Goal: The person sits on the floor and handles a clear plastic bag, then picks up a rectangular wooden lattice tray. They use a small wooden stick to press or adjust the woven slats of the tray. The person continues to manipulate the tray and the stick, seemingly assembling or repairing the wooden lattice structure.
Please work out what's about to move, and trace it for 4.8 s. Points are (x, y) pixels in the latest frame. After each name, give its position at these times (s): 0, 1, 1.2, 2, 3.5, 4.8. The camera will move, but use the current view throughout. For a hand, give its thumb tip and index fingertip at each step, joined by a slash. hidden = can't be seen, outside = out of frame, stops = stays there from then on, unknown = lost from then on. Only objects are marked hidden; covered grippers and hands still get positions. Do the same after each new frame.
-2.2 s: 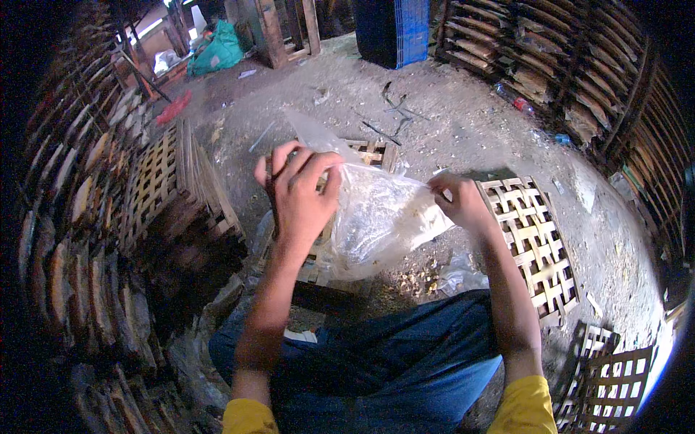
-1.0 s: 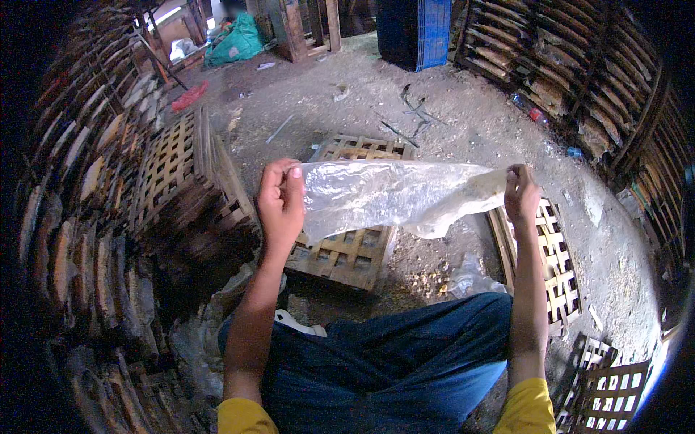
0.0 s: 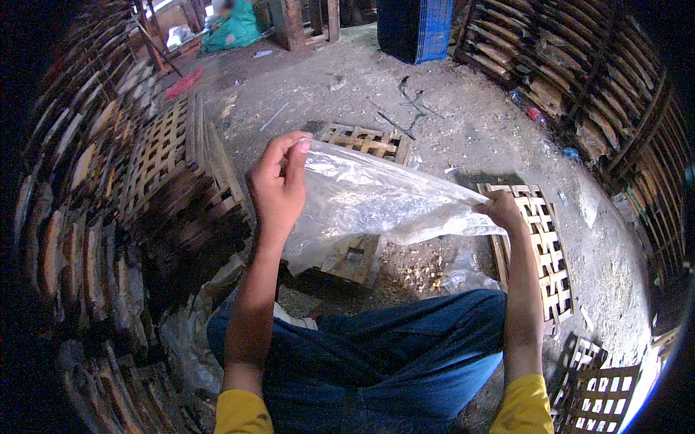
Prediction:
clear plastic bag: (375, 204) (409, 205) (437, 204) (434, 210) (416, 207) (372, 206)
left hand: (302, 146)/(302, 138) (385, 201)/(373, 163) (381, 221)/(373, 195) (378, 198)/(377, 185) (362, 196)/(354, 167) (327, 186)/(331, 190)
right hand: (474, 210)/(480, 201) (430, 184)/(432, 177) (475, 163)/(475, 163) (496, 183)/(525, 137) (487, 179)/(486, 155) (454, 194)/(460, 171)

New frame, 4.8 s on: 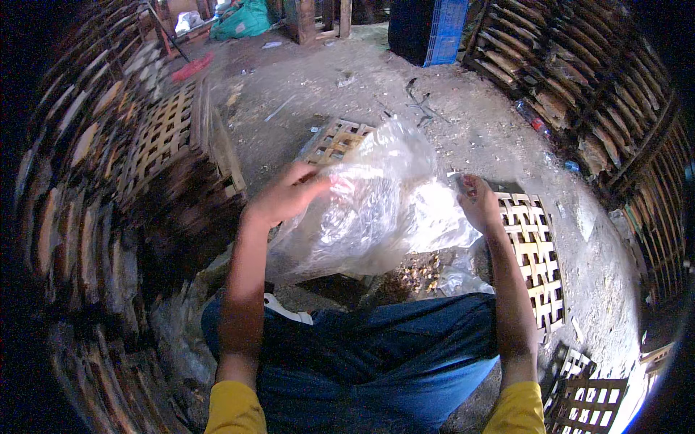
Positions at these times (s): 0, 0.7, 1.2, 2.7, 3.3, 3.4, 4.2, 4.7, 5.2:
clear plastic bag: (375, 204) (365, 219) (372, 216) (345, 190) (357, 173) (359, 172) (333, 246) (358, 227) (354, 232)
left hand: (333, 180)/(336, 185) (312, 174)/(318, 175) (327, 179)/(332, 163) (261, 130)/(261, 125) (233, 132)/(237, 131) (229, 136)/(234, 137) (407, 211)/(408, 186) (367, 165)/(363, 158) (373, 168)/(370, 161)
right hand: (456, 198)/(463, 175) (419, 197)/(419, 186) (408, 221)/(415, 196) (458, 218)/(464, 208) (513, 185)/(512, 181) (525, 182)/(524, 181) (426, 206)/(425, 191) (478, 185)/(474, 174) (424, 211)/(428, 194)

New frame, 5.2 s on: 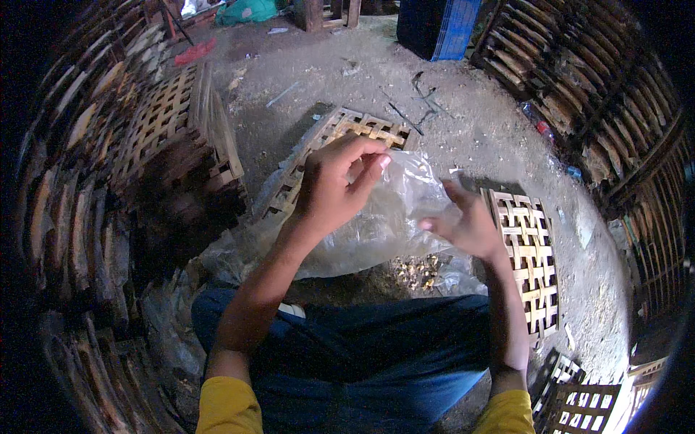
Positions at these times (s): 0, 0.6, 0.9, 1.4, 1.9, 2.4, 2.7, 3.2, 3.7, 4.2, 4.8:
clear plastic bag: (358, 226) (353, 209) (365, 211) (364, 203) (379, 180) (404, 188) (397, 182) (321, 104) (330, 147) (346, 182) (349, 179)
left hand: (383, 159)/(380, 151) (326, 128)/(323, 119) (368, 141)/(367, 132) (339, 126)/(341, 117) (243, 91)/(249, 85) (286, 102)/(284, 83) (251, 107)/(253, 91) outside (280, 29)/(276, 30) (316, 88)/(314, 91) (302, 129)/(300, 117)
right hand: (432, 207)/(436, 190) (442, 222)/(447, 212) (446, 229)/(454, 184) (438, 207)/(441, 196) (529, 176)/(525, 169) (542, 183)/(553, 174) (562, 166)/(568, 157) (520, 40)/(509, 31) (428, 105)/(427, 106) (420, 142)/(417, 139) (439, 161)/(441, 155)

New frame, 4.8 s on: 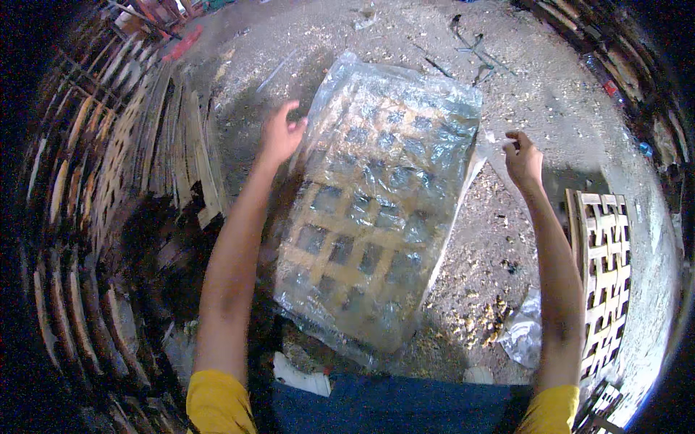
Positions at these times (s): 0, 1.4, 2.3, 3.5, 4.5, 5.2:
clear plastic bag: (375, 206) (347, 333) stops
woven wooden lattice tray: (603, 280) (631, 229) (476, 178) (414, 249) (416, 231) (424, 240)
left hand: (303, 120)/(297, 102) (296, 271)/(291, 245) (231, 234)/(240, 199) (164, 320)/(182, 292) (187, 359)/(186, 332) (191, 379)/(182, 344)
right hand: (506, 143)/(507, 134) (651, 282)/(655, 275) (643, 222)/(641, 186) (588, 221)/(595, 198) (603, 246)/(637, 208) (607, 237)/(647, 221)

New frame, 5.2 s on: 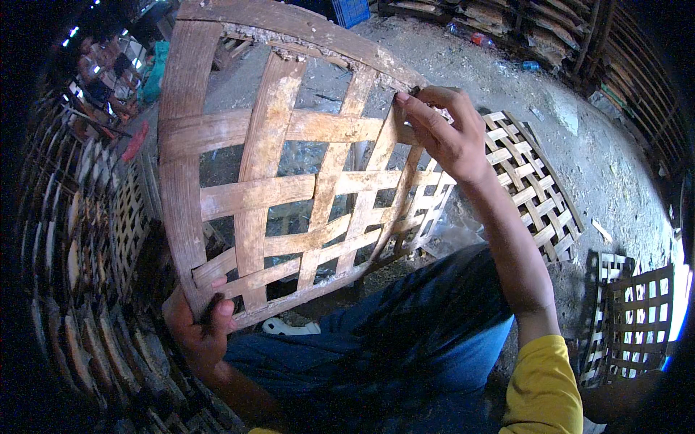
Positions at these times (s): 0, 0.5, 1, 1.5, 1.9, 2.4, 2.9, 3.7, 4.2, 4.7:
woven wooden lattice tray: (324, 182) (324, 183) (320, 184) (316, 181) (321, 179) (320, 182) (320, 182) (326, 185) (324, 196) (319, 186)
left hand: (218, 301)/(210, 279) (225, 310)/(209, 284) (222, 300)/(211, 281) (223, 292)/(213, 277) (222, 290)/(212, 275) (228, 301)/(214, 282) (226, 300)/(202, 274) (195, 286)/(203, 275) (192, 273)/(196, 260) (185, 261)/(185, 247)
right hand: (412, 125)/(397, 99) (424, 118)/(416, 103) (446, 98)/(451, 90) (476, 120)/(478, 117) (467, 136)/(474, 139) (408, 107)/(403, 121) (413, 106)/(407, 114) (472, 140)/(475, 155) (465, 148)/(466, 149) (488, 160)/(490, 154)

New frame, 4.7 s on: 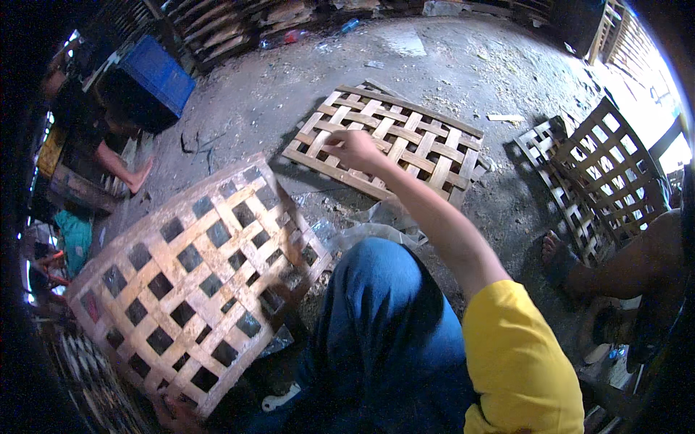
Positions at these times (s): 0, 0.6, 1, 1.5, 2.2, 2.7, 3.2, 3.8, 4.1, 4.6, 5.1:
woven wooden lattice tray: (204, 280) (214, 284) (197, 271) (180, 255) (157, 280) (147, 288) (144, 294) (143, 290) (141, 295) (148, 295) (149, 291)
small flat wooden stick: (505, 117) (505, 117) (493, 118) (511, 117) (416, 77) (46, 208) (78, 241) (85, 234) (88, 235) (113, 231) (115, 221)
left hand: (157, 388)/(155, 378) (148, 381)/(140, 376) (145, 416)/(145, 410) (148, 389)/(149, 383) (135, 390)/(145, 377) (152, 385)/(145, 356) (172, 412)/(140, 375) (171, 421)/(131, 380) (171, 423)/(134, 381) (175, 421)/(129, 378) (169, 413)/(125, 371)
right hand: (327, 151)/(329, 143) (505, 132)/(501, 116) (501, 127)/(500, 116) (502, 127)/(501, 117) (439, 109)/(433, 92) (115, 214)/(90, 177) (135, 279)/(102, 243) (137, 279)/(98, 239) (143, 269)/(117, 229) (171, 248)/(146, 216) (183, 234)/(157, 202)

